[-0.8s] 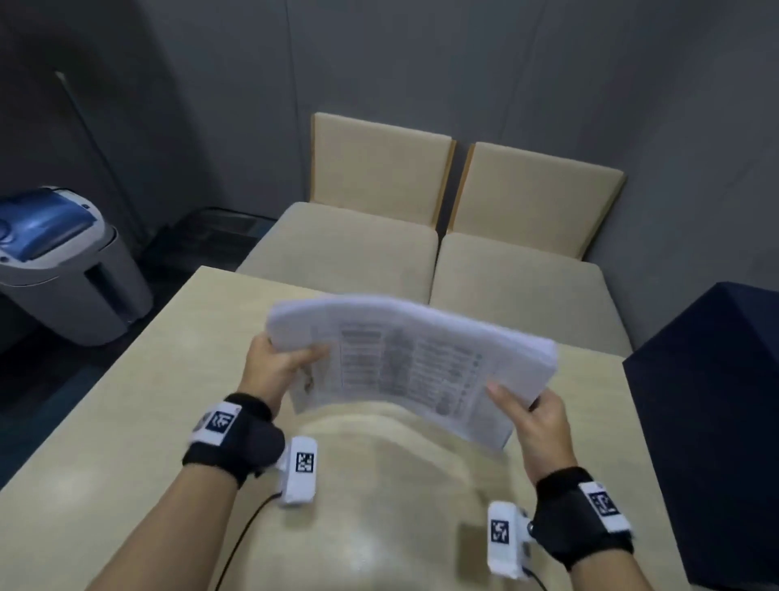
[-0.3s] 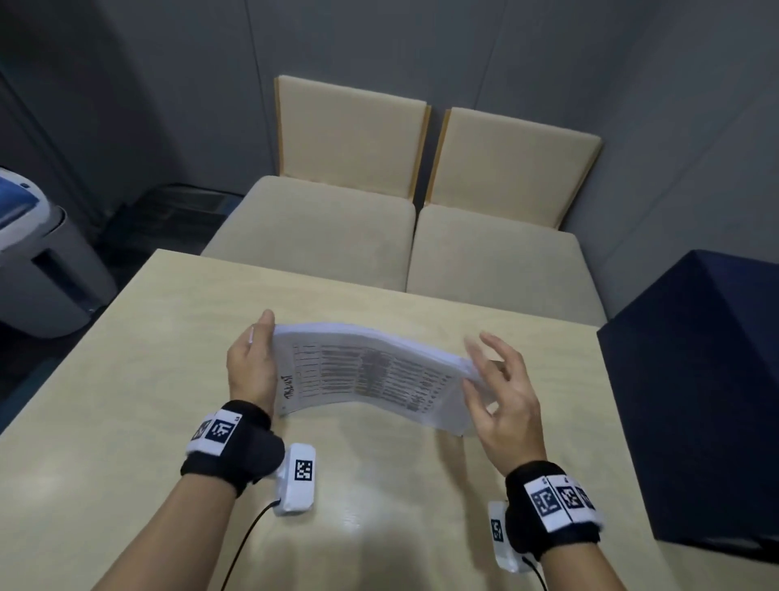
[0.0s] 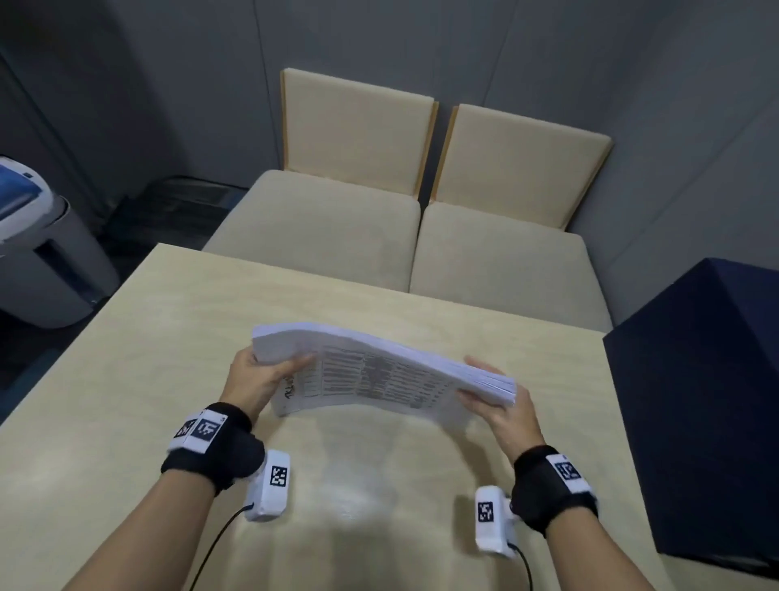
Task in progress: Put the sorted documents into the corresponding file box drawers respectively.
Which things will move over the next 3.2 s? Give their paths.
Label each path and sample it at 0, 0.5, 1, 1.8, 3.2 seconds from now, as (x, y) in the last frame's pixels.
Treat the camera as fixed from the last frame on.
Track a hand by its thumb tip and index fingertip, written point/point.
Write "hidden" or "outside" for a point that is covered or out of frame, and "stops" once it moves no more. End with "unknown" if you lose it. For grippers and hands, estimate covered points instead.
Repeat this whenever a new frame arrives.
stack of printed white papers: (381, 370) (371, 332) (383, 339) (448, 532) outside
left hand: (318, 352)/(304, 341) (331, 356)/(312, 343) (307, 344)/(304, 331) (313, 502)/(309, 536) outside
right hand: (454, 396)/(468, 362) (426, 392)/(436, 387) (457, 362)/(444, 357) outside/(549, 549) outside

